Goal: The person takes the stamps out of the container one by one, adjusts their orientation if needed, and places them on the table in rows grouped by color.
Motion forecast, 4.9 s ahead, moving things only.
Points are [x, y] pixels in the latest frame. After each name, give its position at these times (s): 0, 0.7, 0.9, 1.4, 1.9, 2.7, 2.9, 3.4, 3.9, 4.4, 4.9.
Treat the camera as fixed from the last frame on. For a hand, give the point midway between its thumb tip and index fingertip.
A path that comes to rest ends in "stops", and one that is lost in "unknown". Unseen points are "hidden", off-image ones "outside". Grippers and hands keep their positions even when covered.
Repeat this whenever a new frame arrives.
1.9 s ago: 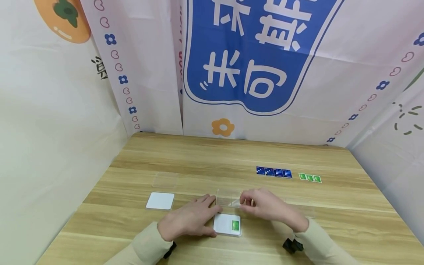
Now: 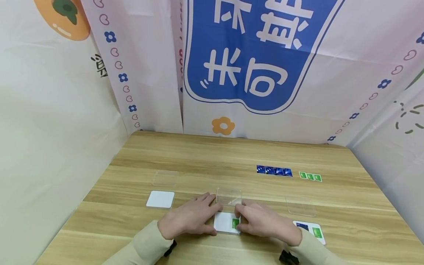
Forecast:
small green stamp with white border: [236, 224] [236, 223] [235, 225] [235, 223] [236, 219] [242, 210] [243, 209] [248, 205] [255, 198] [261, 194] [272, 194]
right hand: [230, 223] [231, 221] [231, 219] [231, 219] [233, 217] [239, 210] [241, 208] [245, 203] [252, 197] [258, 194] [268, 194]

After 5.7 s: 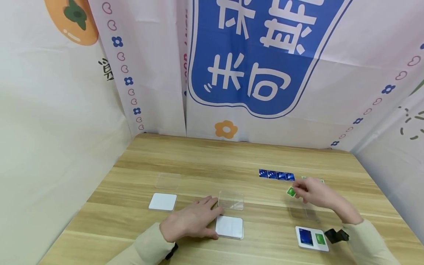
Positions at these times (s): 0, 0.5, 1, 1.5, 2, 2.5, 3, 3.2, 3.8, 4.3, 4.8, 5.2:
small green stamp with white border: [291, 192] [298, 189] [301, 185] [307, 185] [314, 184] [321, 184] [326, 183] stops
right hand: [287, 192] [292, 189] [297, 185] [303, 185] [310, 186] [315, 186] [320, 184] [322, 182] stops

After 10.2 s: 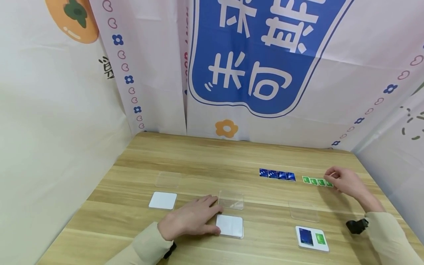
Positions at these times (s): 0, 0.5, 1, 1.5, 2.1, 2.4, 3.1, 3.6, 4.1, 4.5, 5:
left hand: [216, 221] [218, 215] [226, 211] [232, 210] [240, 208] [244, 210] [253, 215] [259, 216] [267, 218] [274, 225] [285, 234]
right hand: [317, 176] [315, 178] [312, 182] [309, 187] [305, 196] [302, 201] [300, 213] [298, 219] [299, 223] [300, 227] [298, 229]

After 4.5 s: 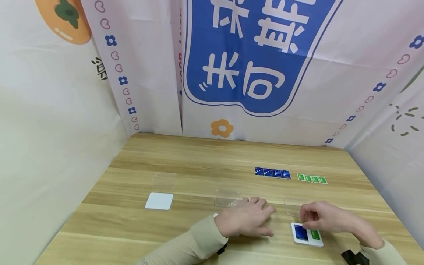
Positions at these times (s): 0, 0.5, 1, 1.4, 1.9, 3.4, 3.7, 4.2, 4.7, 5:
left hand: [269, 222] [281, 230] [286, 233] [287, 235] [290, 234] stops

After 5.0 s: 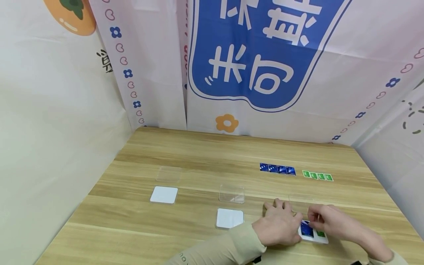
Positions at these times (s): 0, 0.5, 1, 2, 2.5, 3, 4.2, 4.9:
dark blue square stamp: [307, 229] [307, 228] [308, 226] [309, 209] [307, 202] [303, 193] [290, 178] [280, 173]
left hand: [296, 229] [295, 229] [295, 229] [293, 229] [291, 229] [287, 227] [276, 220] [269, 215]
right hand: [303, 224] [302, 223] [305, 221] [309, 206] [304, 197] [301, 189] [288, 174] [278, 169]

